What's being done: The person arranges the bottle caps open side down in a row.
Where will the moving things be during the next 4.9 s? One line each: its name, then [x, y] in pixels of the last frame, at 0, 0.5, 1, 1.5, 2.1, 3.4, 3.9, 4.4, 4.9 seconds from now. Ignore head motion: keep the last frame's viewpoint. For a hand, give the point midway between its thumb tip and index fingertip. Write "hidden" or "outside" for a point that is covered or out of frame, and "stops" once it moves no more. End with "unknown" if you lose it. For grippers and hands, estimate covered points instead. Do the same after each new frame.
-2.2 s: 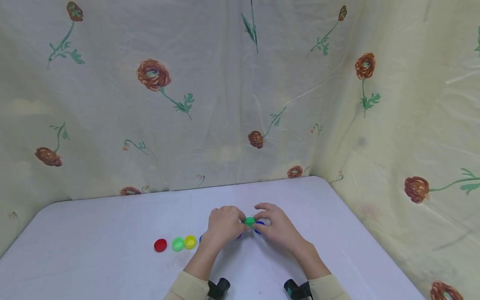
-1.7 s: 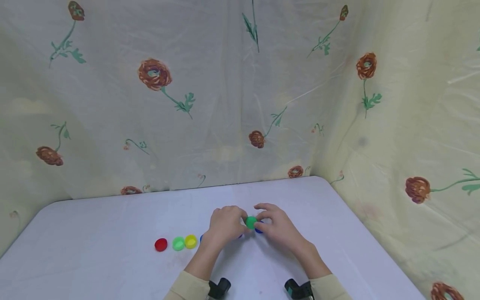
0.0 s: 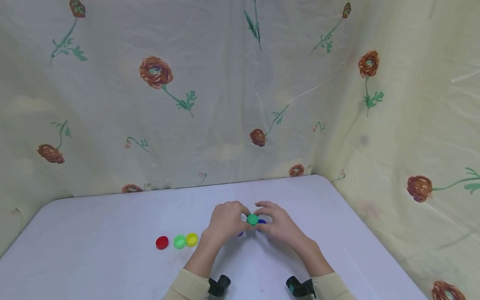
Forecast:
left hand: [256, 216] [254, 218] [254, 218] [254, 220] [253, 221] [252, 221] [248, 222] [243, 223] [242, 224]
right hand: [258, 216] [257, 217] [257, 218] [257, 220] [257, 221] [254, 219] [250, 220] [248, 222] [245, 224]

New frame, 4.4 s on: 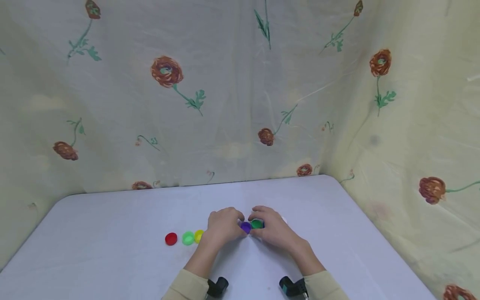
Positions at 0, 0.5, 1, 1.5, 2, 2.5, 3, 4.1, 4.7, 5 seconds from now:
purple bottle cap: [246, 227] [245, 226] [244, 225] [244, 221] [247, 218] [246, 218] [245, 217] [249, 218] stops

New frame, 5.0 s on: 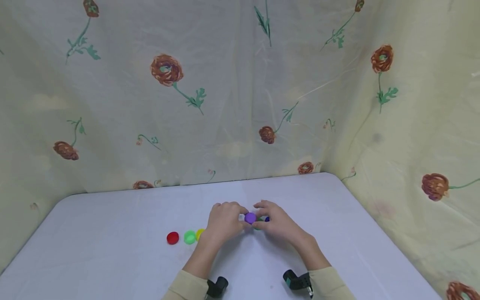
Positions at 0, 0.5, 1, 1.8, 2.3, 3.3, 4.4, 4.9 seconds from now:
left hand: [253, 214] [254, 214] [254, 215] [252, 217] [251, 219] [249, 221] [249, 221] [245, 222]

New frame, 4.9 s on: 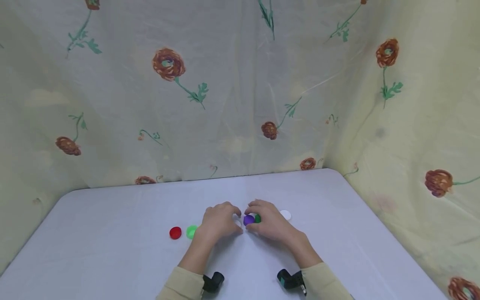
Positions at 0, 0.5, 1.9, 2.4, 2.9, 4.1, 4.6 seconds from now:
white bottle cap: [238, 223] [238, 223] [233, 223] [234, 222] [235, 217] [234, 213] [235, 212]
left hand: [247, 218] [241, 218] [237, 218] [237, 217] [238, 212] stops
right hand: [251, 215] [246, 216] [239, 218] [240, 217] [241, 211] stops

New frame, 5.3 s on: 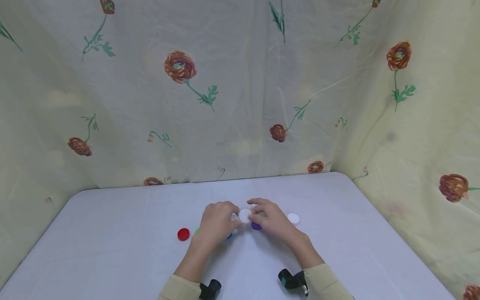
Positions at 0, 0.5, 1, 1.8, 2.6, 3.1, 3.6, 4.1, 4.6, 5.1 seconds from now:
white bottle cap: [245, 216] [246, 216] [245, 216] [244, 218] [244, 219] [244, 221] [244, 223] stops

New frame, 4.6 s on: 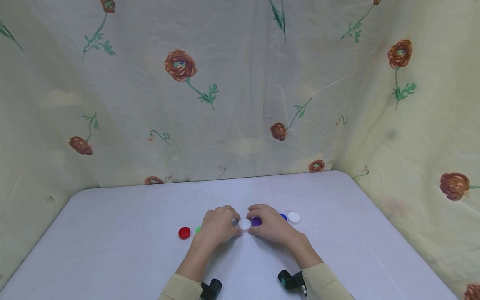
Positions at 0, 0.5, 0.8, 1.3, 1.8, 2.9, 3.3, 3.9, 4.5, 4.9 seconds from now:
light blue bottle cap: [229, 231] [229, 231] [229, 231] [229, 231] [229, 231] [223, 229] [222, 229] [224, 224] [224, 219] [223, 219]
left hand: [246, 220] [246, 221] [246, 220] [242, 221] [240, 223] [232, 224] [231, 224] [232, 219] [235, 215] [236, 214]
right hand: [252, 218] [252, 219] [251, 219] [249, 219] [243, 220] [235, 223] [234, 223] [235, 219] [236, 216] [237, 215]

